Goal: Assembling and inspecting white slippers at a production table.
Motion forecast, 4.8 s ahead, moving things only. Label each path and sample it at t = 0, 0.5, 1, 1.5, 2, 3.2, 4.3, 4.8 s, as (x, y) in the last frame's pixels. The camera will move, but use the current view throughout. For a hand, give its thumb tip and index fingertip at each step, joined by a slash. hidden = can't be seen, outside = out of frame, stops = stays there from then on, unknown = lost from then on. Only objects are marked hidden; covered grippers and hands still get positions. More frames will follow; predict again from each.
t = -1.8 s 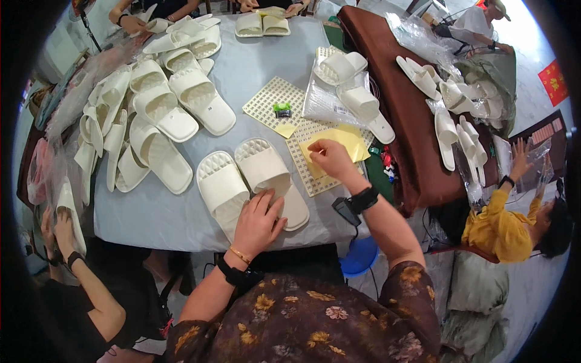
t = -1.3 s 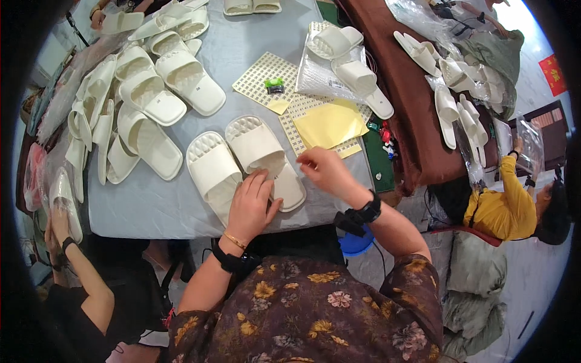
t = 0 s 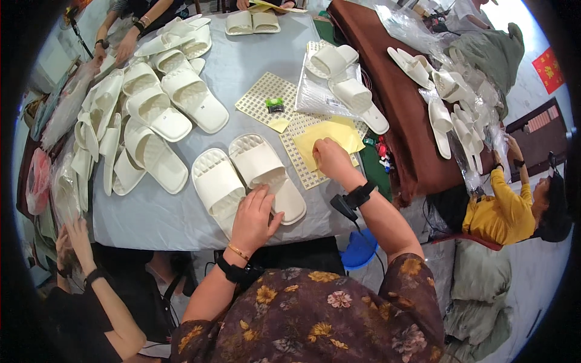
right hand: (317, 153)/(317, 152) (317, 149)/(319, 145) (320, 152)/(320, 142) (310, 132)/(308, 129) (308, 134)/(308, 130) (308, 135)/(308, 131) (284, 187)/(285, 184) (284, 184)/(287, 180)

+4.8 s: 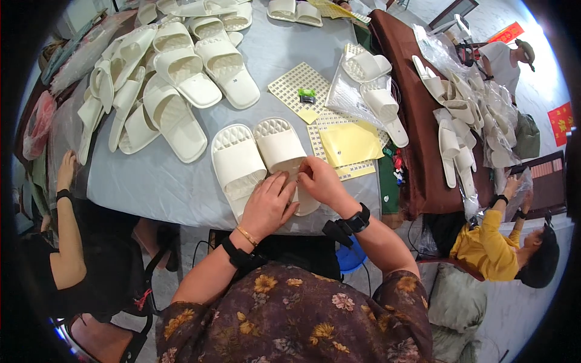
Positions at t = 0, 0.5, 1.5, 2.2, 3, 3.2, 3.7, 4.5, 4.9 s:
white slipper: (240, 168) (239, 171) (158, 107) (108, 80) (108, 80) hidden hidden hidden hidden
white slipper: (285, 162) (287, 165) (217, 103) (176, 33) (176, 33) (176, 33) hidden hidden hidden
white slipper: hidden hidden hidden hidden hidden hidden (448, 148) (437, 134) (437, 130)
white slipper: hidden hidden hidden hidden hidden hidden (467, 167) (457, 133) (456, 133)
left hand: (294, 204)/(292, 182) (283, 204)/(282, 194) (225, 117)/(191, 109) (210, 153)/(205, 127) unknown
right hand: (300, 175)/(303, 171) (315, 182)/(317, 180) (320, 191)/(320, 189) (328, 189)/(326, 179) (511, 124)/(488, 86) (533, 136)/(515, 94) (433, 149)/(432, 145) (454, 143)/(465, 143) (445, 141)/(449, 130)

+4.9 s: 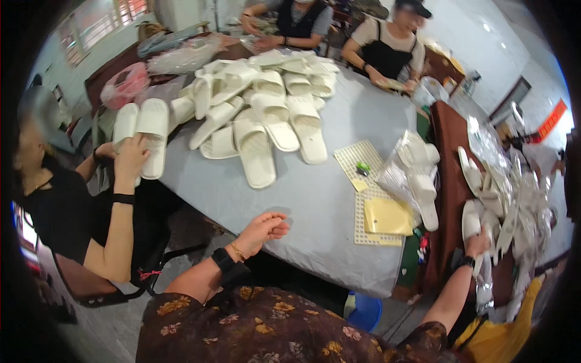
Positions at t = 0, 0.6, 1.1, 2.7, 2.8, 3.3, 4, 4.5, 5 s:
white slipper: (472, 225) (410, 225) (308, 216) (296, 199) stops
white slipper: (488, 229) (431, 223) (339, 208) (329, 208) stops
left hand: (278, 218)/(284, 217) (187, 126)/(235, 114) (286, 210)/(281, 196) (320, 244)/(328, 230) (321, 244)/(328, 230) (323, 245)/(329, 228) (323, 245)/(328, 229) (324, 245)/(337, 232) (315, 229)/(318, 213)
right hand: (477, 236)/(483, 226) (489, 207)/(484, 196) (338, 224)/(341, 203) (378, 224)/(379, 221) (378, 224)/(380, 222) (339, 234)/(340, 231) (338, 229)/(342, 224) (357, 231)/(359, 229) (359, 241)/(360, 239)

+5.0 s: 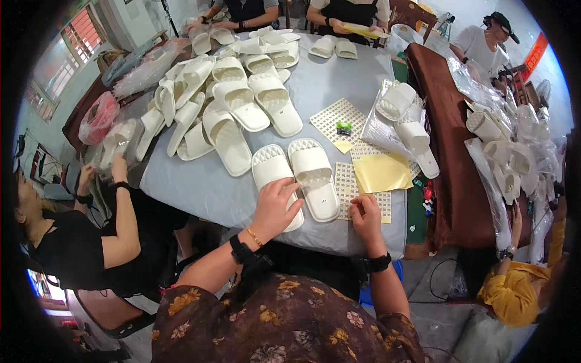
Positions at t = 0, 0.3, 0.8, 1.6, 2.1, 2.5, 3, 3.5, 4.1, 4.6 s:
white slipper: (275, 181) (273, 176) (248, 162) (221, 104) (210, 78) stops
white slipper: (313, 179) (313, 180) (291, 171) hidden hidden hidden hidden hidden hidden hidden
white slipper: hidden (506, 187) (506, 187) (506, 187) (508, 196) (507, 188) (542, 127) (391, 149) (264, 207) (277, 196)
white slipper: hidden hidden hidden hidden hidden hidden (501, 168) (317, 151) (307, 172) (317, 193)
left hand: (302, 205)/(301, 187) (310, 201)/(298, 180) (295, 180)/(274, 156) (291, 213)/(289, 194) (297, 221)/(293, 202) (301, 222)/(297, 204) (301, 219)/(296, 200) (273, 197)/(274, 180) (253, 200)/(255, 187) (267, 184)/(255, 169)
right hand: (354, 205)/(354, 203) (352, 209)/(353, 206) (356, 209)/(356, 206) (389, 198)/(390, 194) (493, 199)/(503, 210) (504, 185)/(504, 187) (542, 160)/(541, 153) (409, 198)/(407, 187) (315, 188)/(314, 177) (323, 202)/(325, 190)

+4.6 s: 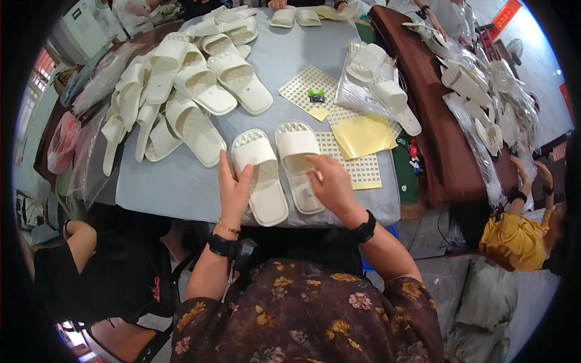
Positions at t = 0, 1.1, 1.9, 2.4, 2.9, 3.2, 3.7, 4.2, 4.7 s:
white slipper: (301, 166) (294, 152) stops
left hand: (247, 165)/(231, 152) (306, 208)/(309, 186) (308, 201)/(305, 172) (310, 200)/(304, 172) (310, 201)/(305, 172) (310, 200)/(305, 171) (314, 197)/(301, 168) (314, 201)/(302, 177) (312, 198)/(301, 176)
right hand: (309, 174)/(309, 162) (331, 196)/(329, 185) (312, 184)/(313, 181) (314, 184)/(314, 181) (316, 181)/(314, 179) (313, 184)/(312, 178) (319, 180)/(318, 172) (311, 168)/(309, 163) (316, 155)/(319, 151)

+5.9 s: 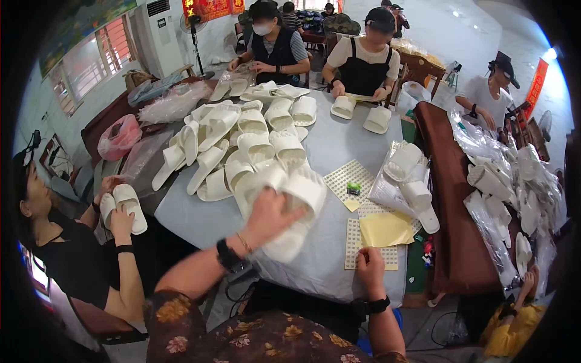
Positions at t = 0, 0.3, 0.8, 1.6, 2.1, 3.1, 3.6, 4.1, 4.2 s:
white slipper: (261, 195) (278, 122) stops
white slipper: (297, 211) (254, 134) (316, 136) stops
white slipper: hidden hidden (488, 182) (488, 182) (485, 178) (501, 160) (503, 159) (317, 264) (306, 245)
white slipper: hidden hidden hidden hidden hidden (485, 141) (467, 131) (331, 293) (325, 286)
left hand: (302, 216)/(278, 211) (280, 178)/(269, 158) (300, 264)/(299, 246) (301, 265)/(299, 249) (303, 269)/(296, 252) (318, 265)/(309, 248) (308, 260)/(302, 238) (309, 267)/(310, 241) (295, 255)/(295, 238)
right hand: (362, 253)/(363, 252) (361, 256)/(362, 254) (396, 244)/(396, 242) (465, 196)/(468, 193) (489, 182)/(492, 169) (523, 169)/(524, 160) (525, 162)/(524, 152) (361, 233)/(357, 220) (353, 226)/(352, 210)

